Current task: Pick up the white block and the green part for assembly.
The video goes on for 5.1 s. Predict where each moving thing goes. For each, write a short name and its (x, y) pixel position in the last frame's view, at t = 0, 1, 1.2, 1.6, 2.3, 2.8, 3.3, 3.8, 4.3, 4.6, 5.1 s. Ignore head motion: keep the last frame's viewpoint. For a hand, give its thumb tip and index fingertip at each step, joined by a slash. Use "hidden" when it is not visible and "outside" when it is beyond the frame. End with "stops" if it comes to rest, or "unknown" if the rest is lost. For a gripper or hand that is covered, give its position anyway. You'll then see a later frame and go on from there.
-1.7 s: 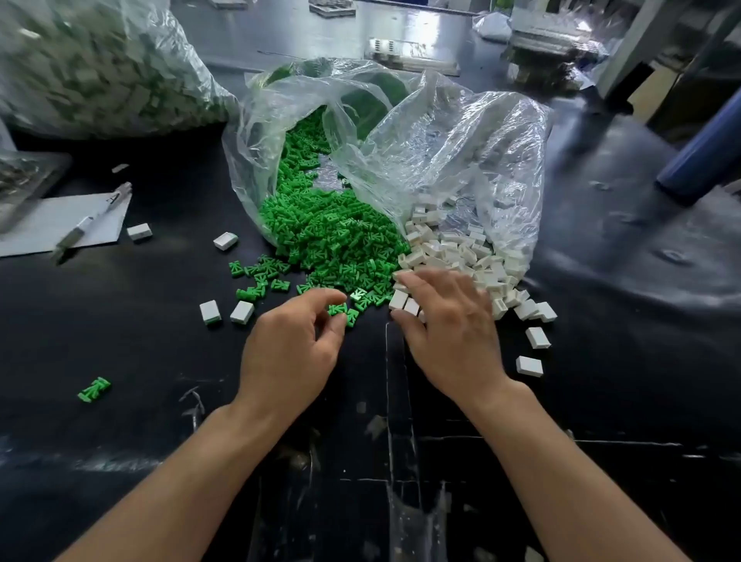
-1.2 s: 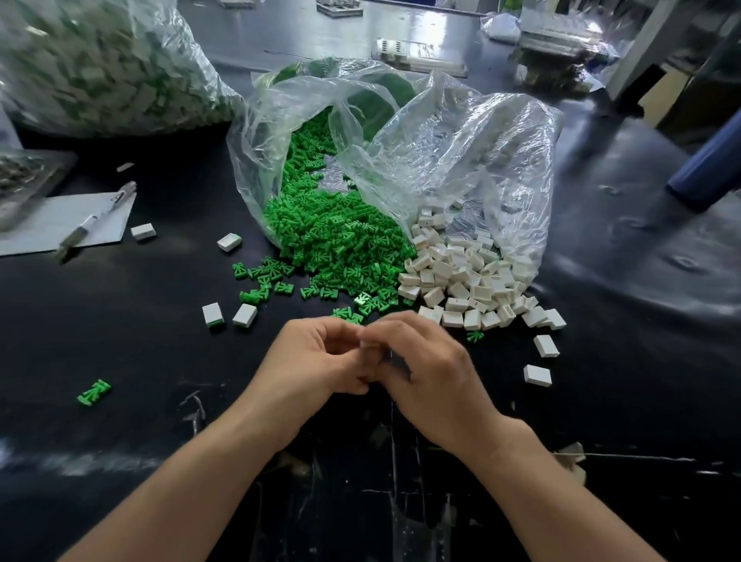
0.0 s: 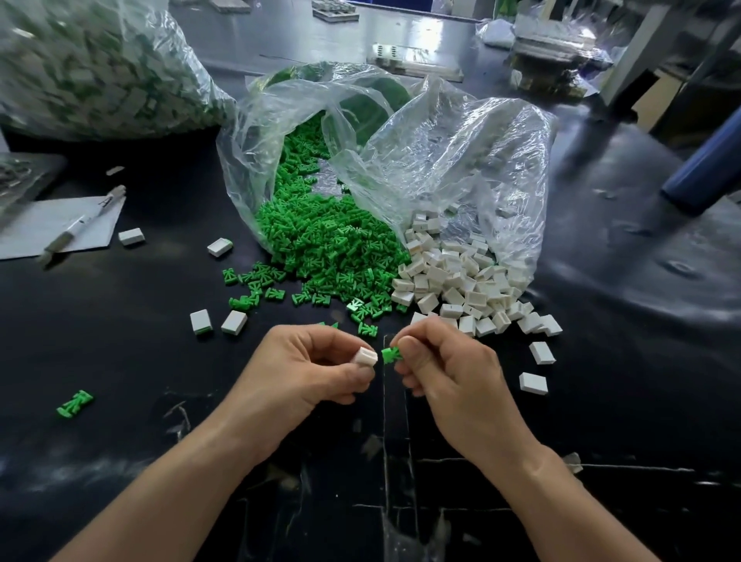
white block: (365, 357) (371, 365) (370, 379) (374, 376) (383, 402) (372, 372) (382, 367) (382, 373) (382, 379) (381, 382) (374, 373)
green plastic clip: (390, 355) (382, 366) (381, 379) hidden hidden (380, 372) (396, 369) (389, 374) (391, 364) (383, 370) (377, 363)
left hand: (382, 379)/(385, 361) (387, 381)/(394, 376) (385, 394)/(388, 397) (391, 397)/(389, 394) (392, 414)/(393, 420) (388, 386)/(389, 391) (389, 385)/(399, 371) (408, 389)/(411, 381) (404, 385)/(406, 362) (394, 382)/(411, 372) (394, 389)/(414, 374)
right hand: (394, 338)/(389, 353) (380, 357)/(388, 376) (381, 366)/(392, 385) (389, 368)/(399, 385) (385, 395)/(406, 414) (380, 368)/(388, 392) (395, 333)/(347, 394) (386, 339)/(356, 388) (390, 333)/(355, 378) (384, 342)/(367, 404) (377, 355)/(336, 373)

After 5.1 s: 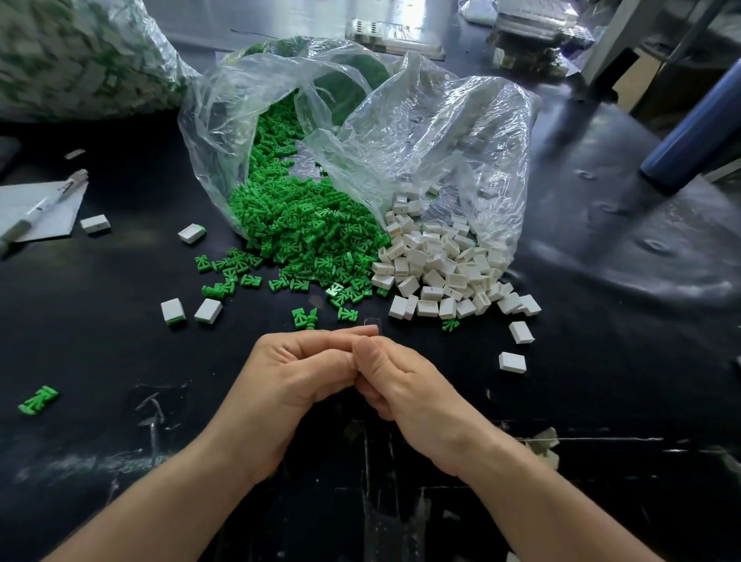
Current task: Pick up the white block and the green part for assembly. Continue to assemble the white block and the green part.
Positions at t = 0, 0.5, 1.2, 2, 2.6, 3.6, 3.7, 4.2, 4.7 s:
white block: (351, 358) (343, 349) (353, 359) (355, 504) stops
white block: (397, 306) (397, 306) (397, 306) (395, 311) (336, 347) (346, 351) (347, 352) (347, 355) (348, 366)
green plastic clip: (353, 347) (347, 340) (357, 349) (367, 487) stops
green plastic clip: (347, 314) (347, 314) (347, 314) (347, 314) (347, 314) (363, 342) (362, 345) (358, 355) (358, 366)
left hand: (371, 373)/(391, 357) (346, 355)/(363, 337) (366, 378)/(371, 357) (365, 374)/(377, 356) (350, 362)/(351, 341) (362, 360)/(367, 352) (362, 360)/(368, 351) (364, 367)/(369, 355) (364, 376)/(367, 382)
right hand: (354, 339)/(314, 358) (373, 316)/(355, 370) (357, 348)/(354, 352) (396, 312)/(401, 282) (345, 333)/(339, 285) (364, 337)/(359, 333) (360, 342)/(355, 336) (356, 351)/(352, 356) (356, 359)/(366, 379)

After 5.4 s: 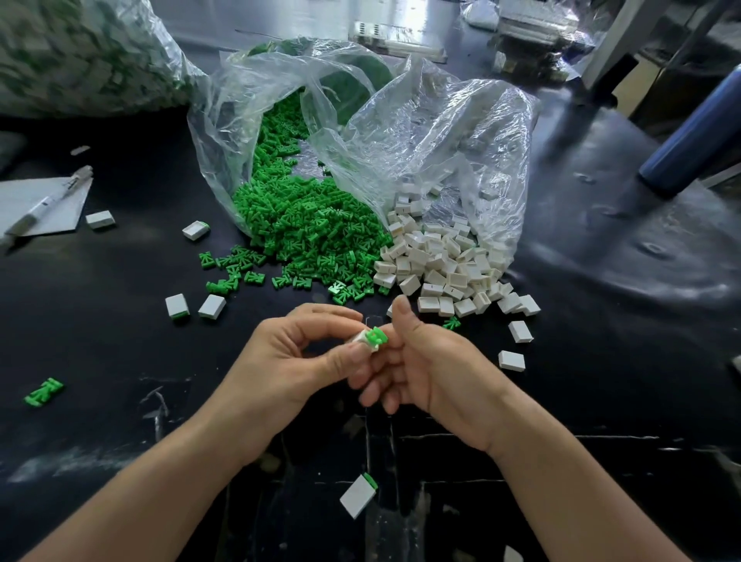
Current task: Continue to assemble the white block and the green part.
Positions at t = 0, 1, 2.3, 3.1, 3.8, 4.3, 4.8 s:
white block: (364, 341) (364, 362) (360, 365) (399, 501) stops
white block: (391, 311) (391, 311) (391, 311) (345, 344) (342, 341) (344, 345) (351, 347)
green plastic clip: (376, 337) (364, 349) (368, 351) (413, 517) stops
green plastic clip: hidden hidden hidden hidden (389, 330) (393, 326) (364, 341)
left hand: (367, 359)/(377, 341) (368, 352)/(390, 353) (386, 375)/(379, 353) (361, 348)/(365, 347) (350, 345)/(356, 342) (356, 359)/(353, 342) (365, 356)/(369, 345)
right hand: (393, 299)/(346, 364) (367, 315)/(339, 387) (376, 305)/(382, 346) (342, 366)/(340, 334) (360, 326)/(374, 314) (375, 326)/(385, 313) (364, 336)/(362, 331)

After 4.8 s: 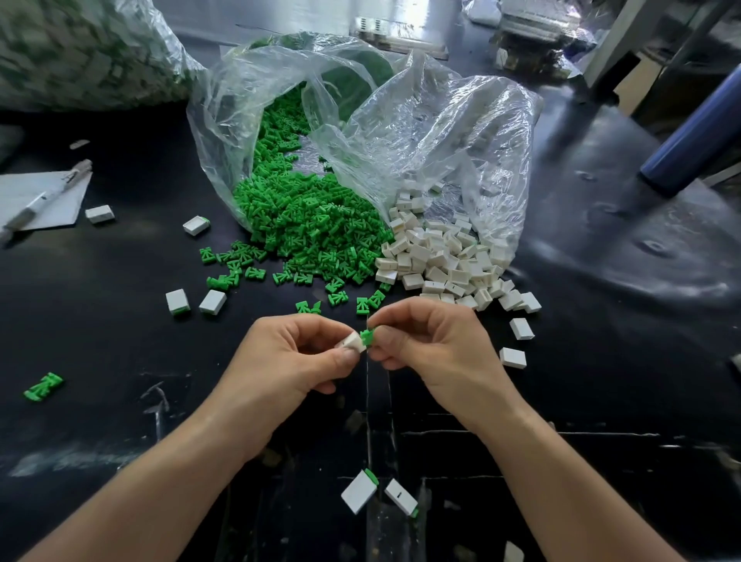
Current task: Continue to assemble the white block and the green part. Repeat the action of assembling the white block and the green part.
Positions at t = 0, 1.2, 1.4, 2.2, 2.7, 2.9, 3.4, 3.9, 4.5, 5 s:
white block: (353, 343) (356, 380) (357, 352) (360, 357) (358, 347) (351, 366) (356, 352) (358, 342) (361, 353) (363, 361)
green plastic clip: (366, 337) (367, 349) (367, 351) (369, 363) (365, 348) (359, 366) (364, 354) (372, 338) (366, 343) (362, 347)
left hand: (366, 352)/(371, 341) (361, 387)/(369, 391) (371, 368)/(374, 363) (376, 373)/(376, 370) (369, 359)/(373, 361) (362, 374)/(362, 379) (374, 376)/(370, 366) (380, 360)/(392, 343) (377, 360)/(393, 348) (363, 356)/(392, 342)
right hand: (366, 332)/(364, 327) (362, 369)/(372, 378) (368, 346)/(373, 361) (372, 355)/(382, 379) (367, 341)/(380, 367) (360, 363)/(373, 377) (360, 352)/(376, 378) (372, 299)/(338, 373) (363, 317)/(324, 365) (366, 322)/(338, 383)

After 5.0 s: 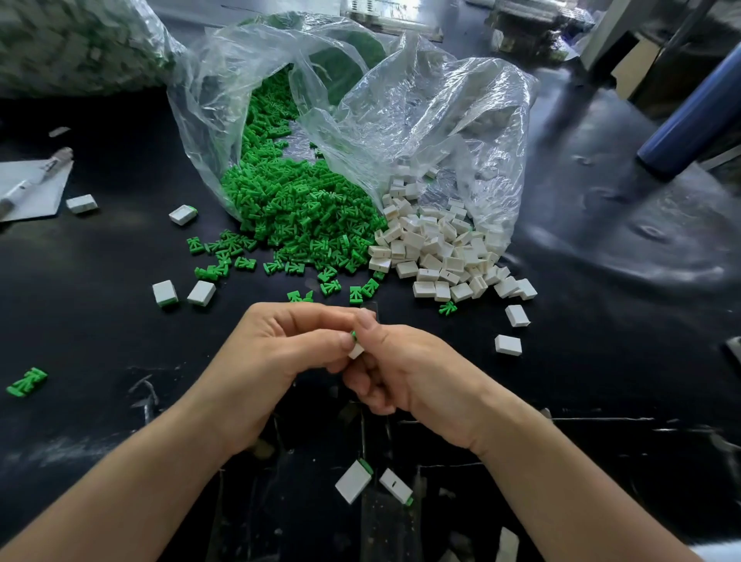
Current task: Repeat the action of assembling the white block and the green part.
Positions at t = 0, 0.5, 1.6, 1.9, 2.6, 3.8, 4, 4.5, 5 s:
white block: (355, 350) hidden hidden (364, 373) (389, 468) stops
white block: (424, 289) (424, 289) (424, 289) (423, 290) (421, 294) (354, 347) (356, 349) (345, 332) (345, 336)
green plastic clip: (354, 336) hidden hidden (374, 359) (403, 480) stops
green plastic clip: (369, 287) (369, 287) (369, 287) (369, 287) (369, 287) (372, 297) (370, 303) (366, 321) (357, 337)
left hand: (355, 345)/(384, 330) (352, 352)/(379, 343) (348, 350)/(374, 339) (382, 372)/(387, 358) (382, 365)/(388, 370) (355, 353)/(359, 345) (357, 356)/(361, 348) (355, 336)/(350, 332) (358, 343)/(355, 338)
right hand: (358, 310)/(331, 372) (344, 318)/(319, 354) (347, 313)/(314, 363) (393, 291)/(395, 288) (424, 295)/(417, 273) (360, 306)/(362, 272) (374, 299)/(375, 294) (368, 308)/(356, 313) (355, 322)/(344, 326)

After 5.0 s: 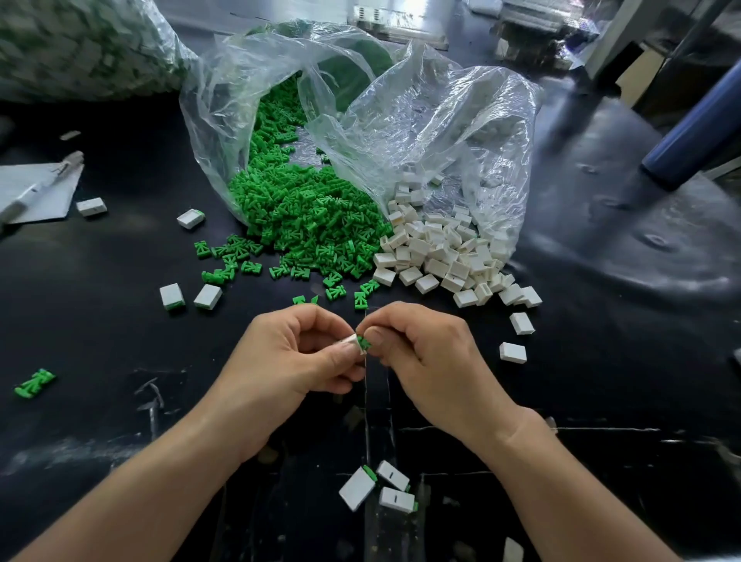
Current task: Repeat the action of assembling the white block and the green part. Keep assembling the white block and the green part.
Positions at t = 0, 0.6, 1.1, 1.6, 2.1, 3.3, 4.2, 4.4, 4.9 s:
white block: (351, 342) (351, 342) (351, 357) (364, 340) hidden hidden (360, 352) (358, 346) (393, 446)
white block: hidden (427, 319) (427, 319) (427, 319) (427, 319) (427, 319) (427, 319) (420, 319) (408, 319)
green plastic clip: (362, 343) (362, 341) (361, 356) (375, 338) hidden hidden (357, 337) (366, 331) (406, 459)
left hand: (363, 349)/(360, 344) (365, 354)/(367, 349) (364, 372)/(365, 375) (374, 356)/(379, 340) (374, 365)/(389, 347) (369, 359)/(383, 345) (355, 345)/(381, 334) (359, 344)/(376, 332) (378, 358)/(384, 351)
right hand: (360, 327)/(349, 332) (362, 338)/(373, 355) (361, 359)/(367, 370) (378, 299)/(340, 374) (364, 317)/(349, 374) (359, 328)/(334, 378) (359, 310)/(341, 376) (383, 292)/(392, 317) (394, 324)/(393, 290)

